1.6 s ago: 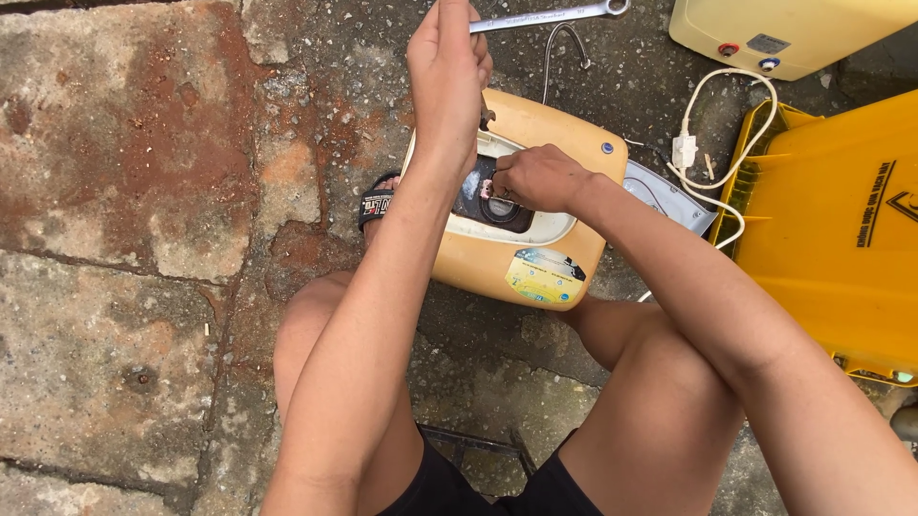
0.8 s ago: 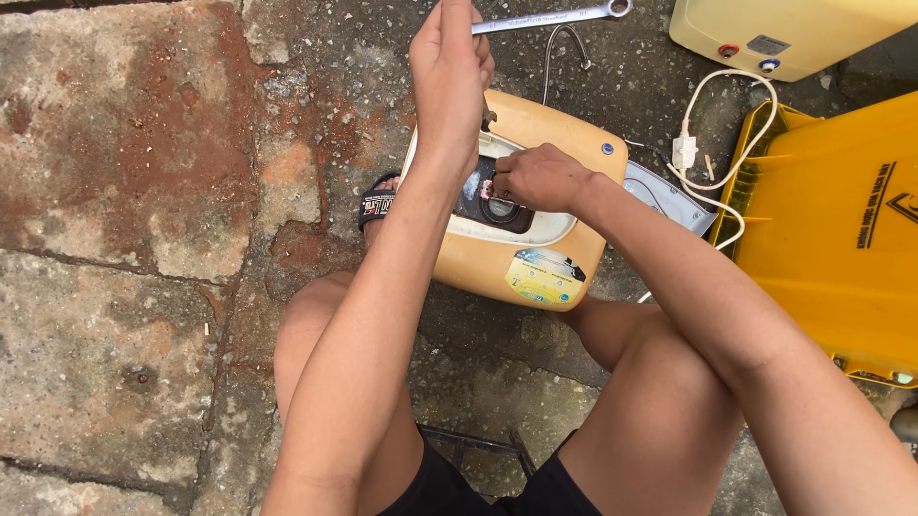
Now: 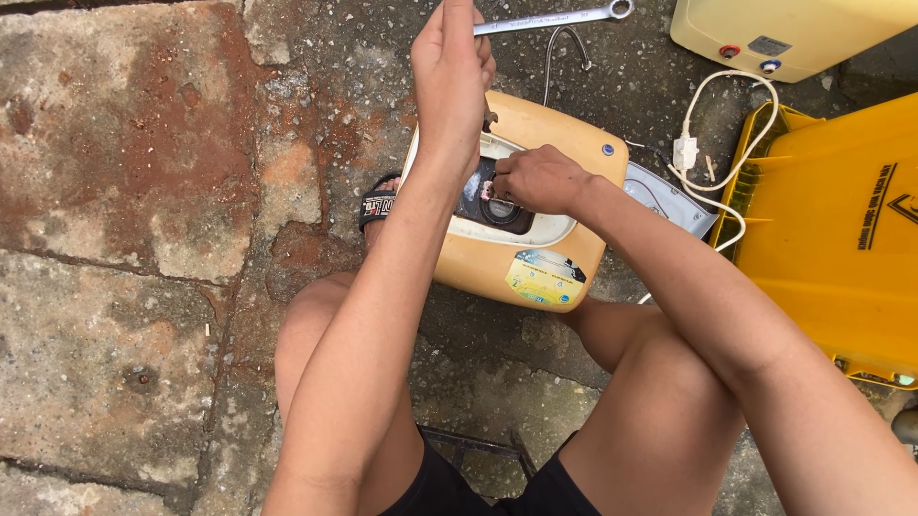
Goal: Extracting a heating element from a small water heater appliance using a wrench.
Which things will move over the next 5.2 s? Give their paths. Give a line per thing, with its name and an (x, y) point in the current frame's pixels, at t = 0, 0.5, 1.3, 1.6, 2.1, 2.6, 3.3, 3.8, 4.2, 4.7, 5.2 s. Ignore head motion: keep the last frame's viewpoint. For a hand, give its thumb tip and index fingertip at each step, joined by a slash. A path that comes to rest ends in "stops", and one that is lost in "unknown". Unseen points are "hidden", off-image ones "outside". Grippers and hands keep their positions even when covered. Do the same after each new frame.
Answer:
silver combination wrench: (545, 20) (562, 38) (644, 151) (681, 126) (636, 110) (685, 143) (579, 68) (633, 103) (643, 136) (651, 119) (629, 104)
darker steel wrench: (488, 110) (491, 119) (617, 138) (619, 137) (599, 93) (597, 98) (594, 105) (584, 83) (607, 150) (628, 185) (631, 150)
metal heating element bracket: (495, 191) (511, 199) stops
left hand: outside/(471, 38) outside/(481, 47) (636, 102)/(647, 134) (625, 118)/(640, 147) (596, 104)/(571, 132) (611, 148)/(601, 175) (586, 110)/(591, 149) (584, 93)/(585, 121) (596, 157)/(602, 179) (635, 202)/(652, 196) (635, 165)/(630, 186)
right hand: (509, 189)/(511, 195) (549, 144)/(544, 145) (654, 160)/(625, 171) (688, 128)/(658, 150) (654, 122)/(621, 151) (843, 109)/(669, 99) (894, 101)/(812, 24) (648, 111)/(616, 124) (646, 116)/(638, 133) (667, 84)/(652, 44) (646, 88)/(632, 64)

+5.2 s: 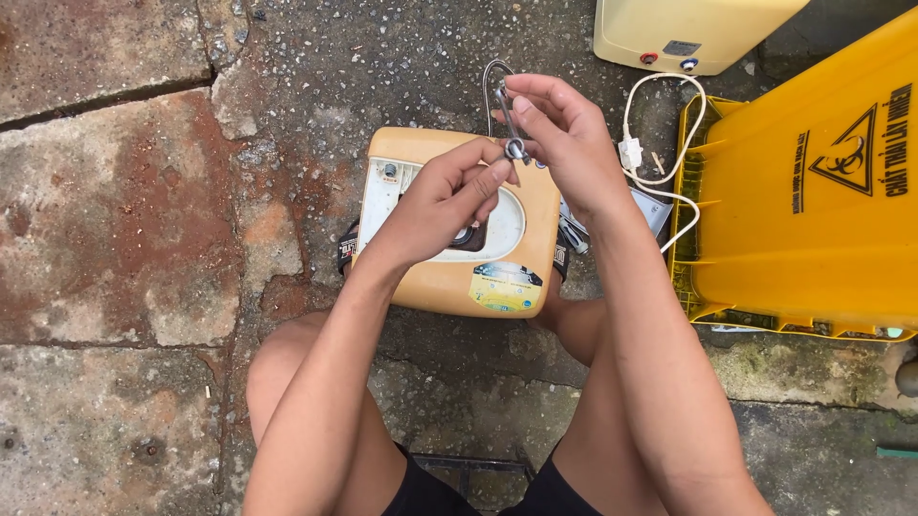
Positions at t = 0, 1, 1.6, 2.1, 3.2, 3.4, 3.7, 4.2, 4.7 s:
silver combination wrench: (509, 120) (352, 231) (319, 193) (359, 213) (455, 207) (437, 197) (460, 204) (493, 182) (890, 302)
darker steel wrench: (502, 158) (317, 274) (305, 235) (327, 222) (429, 200) (398, 184) (417, 243) (440, 209) (905, 350)
left hand: (506, 169)/(512, 187) (314, 240)/(330, 254) (296, 198)/(310, 212) (330, 211)/(333, 231) (430, 212)/(419, 234) (409, 197)/(406, 226) (411, 253)/(458, 232) (449, 229)/(465, 256) (614, 311)/(624, 287)
right hand: (516, 105)/(505, 88) (572, 136)/(568, 116) (558, 135)/(552, 115) (552, 132)/(544, 111) (459, 215)/(456, 250) (478, 219)/(468, 245) (515, 198)/(503, 237) (467, 264)/(456, 229) (878, 356)/(842, 347)

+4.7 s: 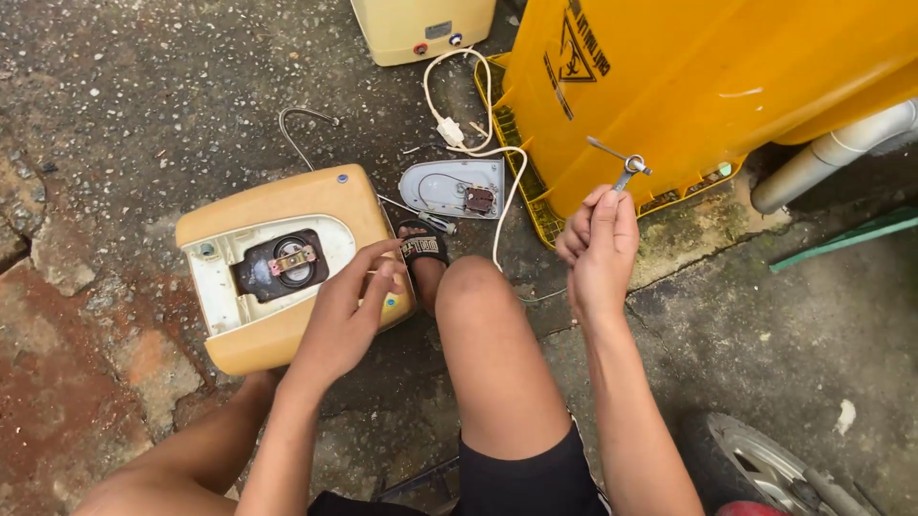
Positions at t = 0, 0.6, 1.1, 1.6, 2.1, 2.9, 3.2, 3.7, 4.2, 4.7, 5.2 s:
silver combination wrench: (614, 152) (666, 276) (563, 279) (566, 281) (574, 265) (439, 193) (435, 177) (421, 186) stops
darker steel wrench: (621, 183) (625, 271) (546, 302) (551, 273) (541, 270) (441, 201) (437, 187) (420, 194) stops
left hand: (386, 269)/(400, 244) (247, 376)/(265, 374) (304, 338)/(319, 340) (306, 342)/(317, 345) (330, 321)/(342, 326) (289, 335)/(306, 339) (259, 308)/(273, 312) (285, 275)/(283, 258) (285, 272)/(272, 255) (281, 272)/(271, 254) (285, 249)/(293, 250)
right hand: (607, 198)/(584, 204) (604, 277)/(599, 272) (546, 299)/(540, 309) (570, 289)/(558, 287) (551, 280)/(554, 288) (452, 197)/(451, 201) (457, 187)/(465, 173) (430, 151)/(421, 130) (309, 264)/(297, 246) (300, 261)/(293, 248) (297, 262)/(292, 249)

